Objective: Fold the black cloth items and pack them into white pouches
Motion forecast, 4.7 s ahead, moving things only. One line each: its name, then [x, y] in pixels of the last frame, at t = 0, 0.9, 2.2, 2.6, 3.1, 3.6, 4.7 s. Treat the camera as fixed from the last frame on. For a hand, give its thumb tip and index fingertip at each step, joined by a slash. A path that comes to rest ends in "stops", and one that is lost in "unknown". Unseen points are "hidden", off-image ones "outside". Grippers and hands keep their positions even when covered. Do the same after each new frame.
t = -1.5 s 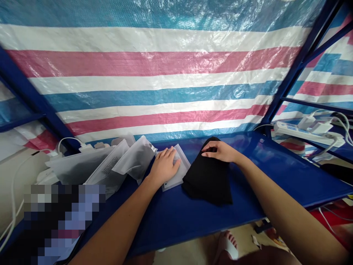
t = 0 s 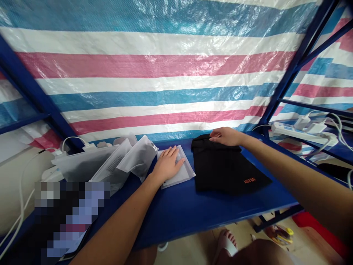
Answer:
black cloth with orange logo: [225, 168] [250, 162] stops
rolled black cloth: hidden hidden hidden hidden hidden [183, 141] [190, 139]
translucent white pouch with logo: [176, 167] [180, 175] [182, 180] stops
translucent white pouch with barcode: [140, 158] [140, 158] [164, 145] [167, 145] [184, 140] [181, 142] [178, 138]
left hand: [184, 159]/[179, 149] [186, 160]/[183, 157] [183, 151]/[184, 146] [178, 148]/[181, 147] [166, 142]/[168, 141] [171, 143]/[171, 140] [166, 139]/[167, 141]
right hand: [208, 140]/[208, 138] [192, 135]/[190, 135] [186, 148]/[184, 143] [188, 146]/[187, 143] [202, 137]/[200, 132] [191, 143]/[188, 137] [192, 143]/[190, 142]

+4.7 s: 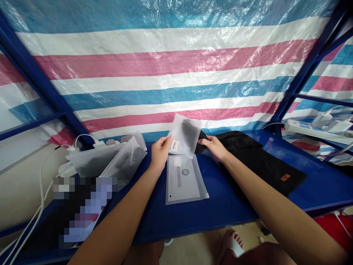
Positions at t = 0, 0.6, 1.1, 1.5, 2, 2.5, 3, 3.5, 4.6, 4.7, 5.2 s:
rolled black cloth: [196, 138] [193, 133] [194, 141] [195, 137] [198, 136] [199, 135] [192, 135] [184, 139] [197, 128] [217, 114] [245, 157]
translucent white pouch with barcode: [184, 136] [178, 135] [182, 155] [187, 162] [184, 178] [187, 180] [188, 177] stops
left hand: [171, 137]/[172, 139] [175, 138]/[171, 129] [175, 140]/[172, 135] [179, 142]/[169, 132] [183, 153]/[181, 147] [193, 164]/[194, 159] [193, 161]/[191, 152] [180, 141]/[178, 139] [165, 136]/[164, 134] [172, 138]/[172, 133] [179, 141]/[181, 138]
right hand: [197, 142]/[195, 140] [200, 138]/[197, 138] [201, 140]/[196, 141] [200, 139]/[197, 140] [201, 137]/[199, 136] [207, 130]/[200, 134] [205, 132]/[207, 134] [199, 137]/[198, 132] [214, 129]/[213, 128] [228, 111]/[228, 110] [244, 146]/[226, 148]

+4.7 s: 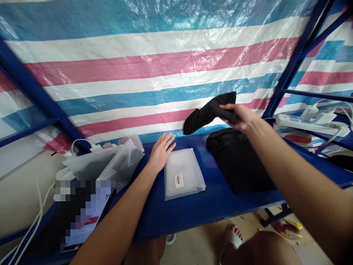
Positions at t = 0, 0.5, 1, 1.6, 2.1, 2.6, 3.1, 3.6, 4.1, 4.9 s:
rolled black cloth: [210, 112] [237, 152] [246, 161] [247, 158] [245, 155] stops
left hand: [168, 138]/[167, 133] [174, 140]/[176, 138] [175, 139]/[179, 139] [175, 138]/[179, 140] [174, 138]/[180, 141] [175, 139]/[180, 141] [175, 139]/[180, 142] [181, 147]/[180, 142] [130, 143]/[147, 138] [122, 145]/[137, 132]
right hand: [220, 109]/[220, 107] [236, 141]/[220, 145] [244, 185]/[233, 172] [254, 130]/[247, 127] [240, 160]/[236, 151] [252, 153]/[241, 148] [233, 164]/[230, 166] [184, 145]/[184, 146] [177, 157]/[174, 154] [179, 156]/[176, 155]

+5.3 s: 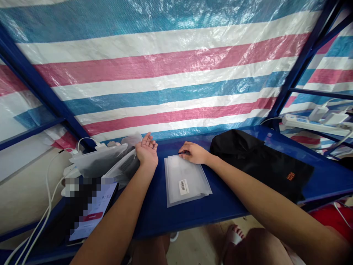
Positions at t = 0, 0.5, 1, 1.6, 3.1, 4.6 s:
plain translucent white pouch: [125, 166] [174, 136] [179, 137] [179, 141] [182, 140] [186, 137]
left hand: [141, 142]/[149, 134] [183, 156]/[176, 165] [170, 144]/[169, 145] [172, 146]/[174, 135] [169, 141]/[170, 139] [174, 140]/[174, 136]
right hand: [181, 156]/[179, 156] [192, 129]/[181, 134] [188, 138]/[195, 128] [188, 140]/[188, 141] [191, 141]/[186, 137] unknown

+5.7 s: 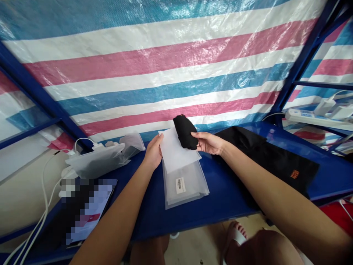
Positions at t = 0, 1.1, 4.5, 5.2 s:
rolled black cloth: [185, 132] [196, 128] [289, 166] [284, 166]
plain translucent white pouch: [178, 151] [185, 179] stops
left hand: [165, 135]/[166, 134] [173, 146]/[174, 144] [176, 144]/[178, 145] [176, 146]/[179, 147]
right hand: [191, 134]/[188, 136] [200, 121]/[195, 127] [343, 167]/[334, 169] [292, 154]/[287, 147]

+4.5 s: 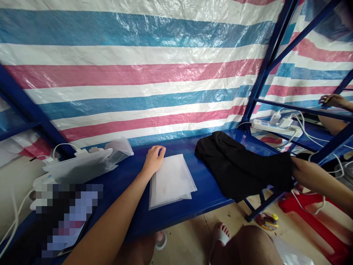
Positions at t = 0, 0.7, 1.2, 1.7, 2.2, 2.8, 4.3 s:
rolled black cloth: [254, 163] [250, 164] [251, 165] [251, 163] [245, 166] [245, 175] [221, 151]
left hand: [164, 149]/[166, 150] [164, 150]/[166, 151] [163, 150]/[166, 151] [163, 151]/[167, 152] [164, 151]/[167, 152] [165, 151]/[167, 152] [165, 165]/[165, 162]
right hand: [283, 161]/[280, 163] [254, 153]/[251, 149] [240, 147]/[240, 148] [237, 144]/[232, 143] [235, 148]/[232, 147] [223, 146]/[217, 142] [171, 168]/[173, 162]

